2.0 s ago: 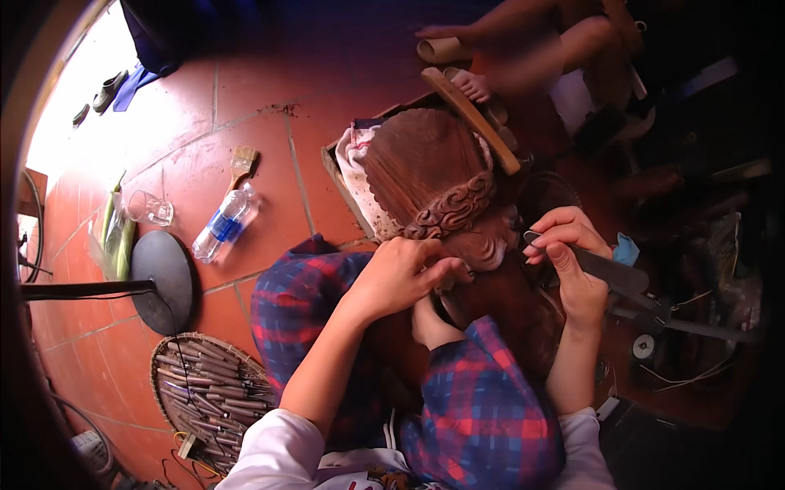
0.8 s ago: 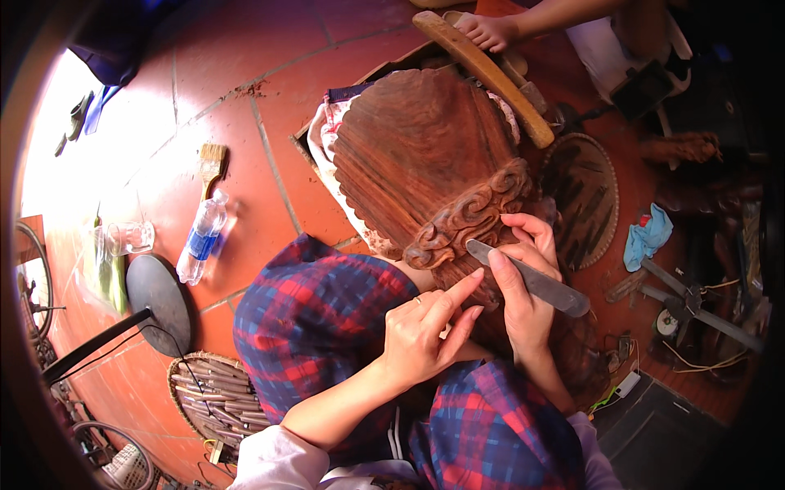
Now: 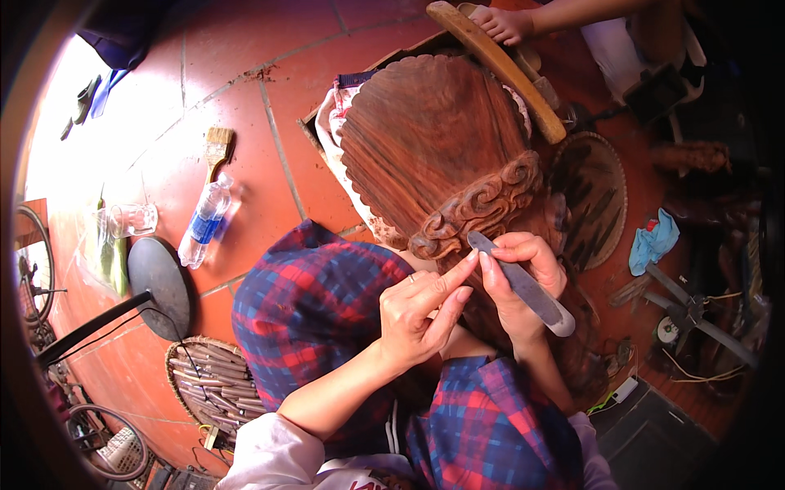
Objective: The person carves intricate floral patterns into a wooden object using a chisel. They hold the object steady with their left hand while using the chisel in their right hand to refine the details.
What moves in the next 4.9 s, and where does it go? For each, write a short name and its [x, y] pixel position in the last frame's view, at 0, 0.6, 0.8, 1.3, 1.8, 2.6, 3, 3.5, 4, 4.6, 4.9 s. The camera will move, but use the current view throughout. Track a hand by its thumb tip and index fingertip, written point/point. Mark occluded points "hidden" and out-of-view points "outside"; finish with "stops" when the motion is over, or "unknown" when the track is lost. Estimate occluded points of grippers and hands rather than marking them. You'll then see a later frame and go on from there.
flat metal scraper blade: [521, 283] [522, 282] [526, 284] [549, 286] [548, 276] [555, 283] [543, 274] stops
left hand: [468, 290]/[475, 254] [464, 279]/[473, 245] [468, 284]/[476, 250] [471, 294]/[487, 266] [531, 487]/[552, 466] [543, 439]/[583, 405] [486, 313]/[494, 248] [488, 307]/[494, 244] [481, 312]/[482, 248] [483, 313]/[482, 245] [489, 317]/[488, 243]
right hand: [479, 257]/[497, 255] [480, 259]/[496, 259] [483, 261]/[498, 260] [518, 258]/[526, 253] [527, 252]/[536, 236] [534, 260]/[538, 241] [525, 264]/[522, 243] [515, 251]/[507, 245] [509, 248]/[502, 239] [506, 248]/[498, 239] [515, 249]/[508, 241]

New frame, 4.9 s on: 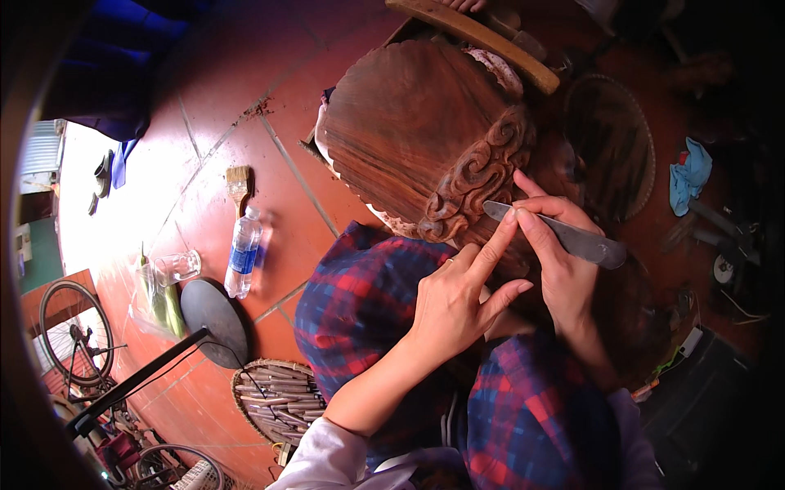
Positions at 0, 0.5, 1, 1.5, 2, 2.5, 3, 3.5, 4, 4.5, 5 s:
flat metal scraper blade: [556, 233] [554, 240] [550, 247] [566, 241] [554, 243] [551, 245] [561, 235] [558, 234] [555, 237] [550, 250] [560, 246]
left hand: [521, 289]/[501, 213] [518, 288]/[499, 217] [512, 284]/[497, 218] [528, 285]/[532, 230] [517, 285]/[508, 228] [513, 291]/[508, 230] [516, 284]/[518, 225] [510, 283]/[512, 227] [498, 280]/[505, 221] [503, 284]/[512, 227] [503, 275]/[510, 218]
right hand: [525, 212]/[517, 206] [519, 226]/[517, 212] [509, 237]/[507, 222] [524, 230]/[529, 217] [521, 230]/[527, 227] [518, 231]/[522, 233] [525, 224]/[526, 223] [522, 227]/[526, 221] [524, 221]/[524, 206] [512, 240]/[516, 221] [519, 232]/[520, 214]

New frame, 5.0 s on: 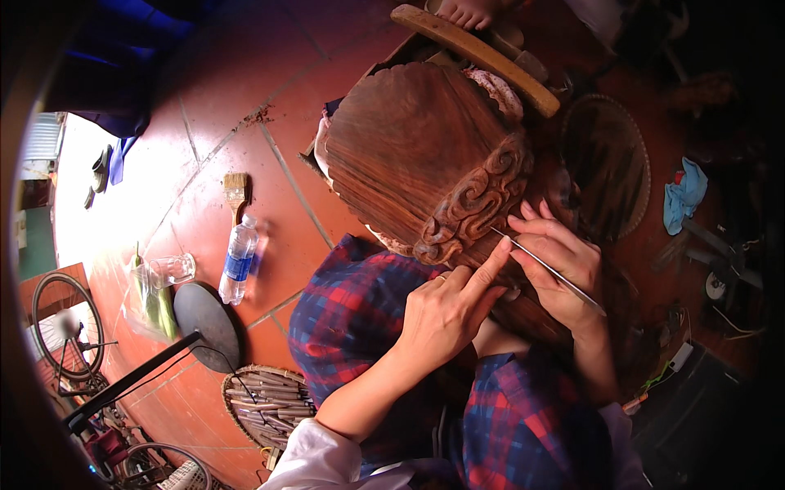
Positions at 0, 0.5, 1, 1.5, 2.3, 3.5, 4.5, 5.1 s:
flat metal scraper blade: [549, 269] [544, 260] [545, 255] [560, 243] [551, 255] [549, 250] [577, 245] [548, 277]
left hand: [494, 295]/[502, 241] [493, 303]/[499, 249] [500, 303]/[503, 243] [504, 296]/[513, 238] [494, 295]/[504, 245] [503, 292]/[499, 237] [502, 307]/[515, 259] [503, 304]/[512, 260]
right hand: [510, 254]/[512, 238] [509, 248]/[507, 236] [508, 242]/[504, 233] [523, 227]/[518, 224] [514, 247]/[512, 238] [510, 244]/[509, 228] [555, 223]/[545, 215] [519, 247]/[520, 245]

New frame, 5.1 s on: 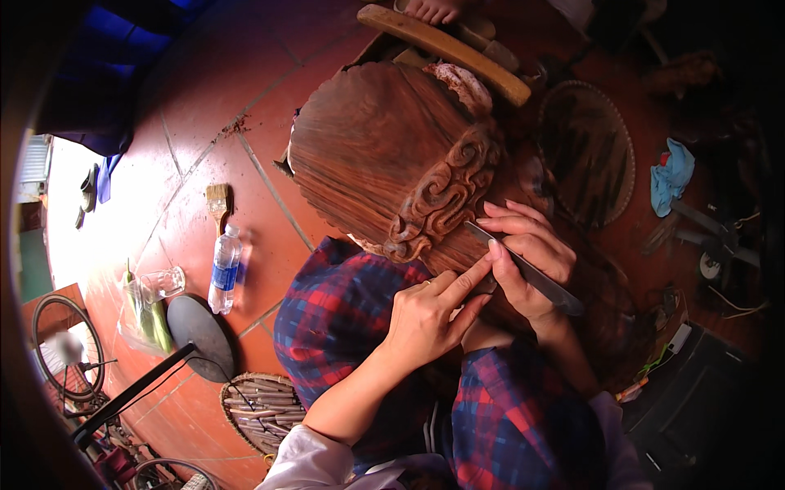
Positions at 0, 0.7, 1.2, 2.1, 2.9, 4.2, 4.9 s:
flat metal scraper blade: [525, 268] [525, 246] [535, 235] [534, 235] [536, 274] [533, 258] [525, 259]
left hand: [483, 298]/[488, 254] [482, 296]/[490, 251] [481, 297]/[488, 254] [481, 298]/[490, 254] [478, 297]/[474, 244] [488, 286]/[486, 236] [484, 286]/[481, 237]
right hand: [492, 240]/[493, 237] [485, 240]/[485, 225] [492, 226]/[491, 216] [495, 224]/[491, 220] [495, 256]/[516, 249] [492, 237]/[505, 238] [488, 239]/[503, 244]

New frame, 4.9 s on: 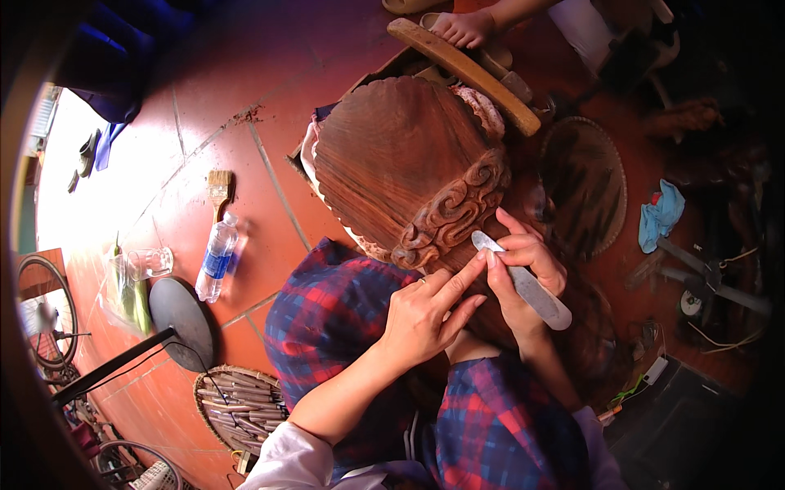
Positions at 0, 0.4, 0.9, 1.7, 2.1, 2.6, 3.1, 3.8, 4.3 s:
flat metal scraper blade: [521, 279] [522, 284] [525, 284] [522, 291] [521, 281] [548, 281] [542, 275] stops
left hand: [479, 303]/[483, 256] [478, 301]/[481, 254] [477, 302]/[479, 253] [476, 306]/[478, 258] [478, 303]/[480, 255] [485, 319]/[492, 272] stops
right hand: [489, 258]/[503, 264] [489, 258]/[504, 266] [488, 256]/[502, 266] [485, 259]/[500, 267] [487, 257]/[500, 266] [518, 252]/[526, 253] [514, 247]/[520, 249] [508, 255]/[525, 245] [507, 261]/[529, 250]

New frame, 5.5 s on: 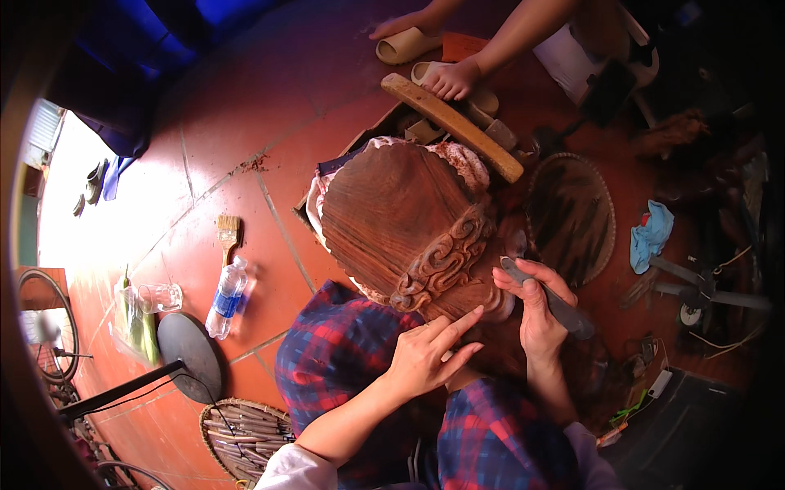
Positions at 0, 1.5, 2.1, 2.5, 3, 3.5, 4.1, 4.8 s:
flat metal scraper blade: [547, 298] [510, 306] [479, 315] [476, 324] [503, 318] [482, 317] [495, 307] [513, 296]
left hand: [477, 345]/[478, 307] [470, 335]/[474, 309] [463, 296]/[481, 310] [458, 292]/[477, 310] [471, 295]/[486, 306] [457, 286]/[482, 301] [467, 281]/[494, 288] [478, 277]/[509, 285]
right hand: [532, 277]/[518, 257] [474, 279]/[482, 274] [464, 287]/[465, 280] [462, 291]/[463, 285] [469, 286]/[474, 278] [463, 282]/[462, 271] [473, 276]/[467, 269] [478, 273]/[476, 269]

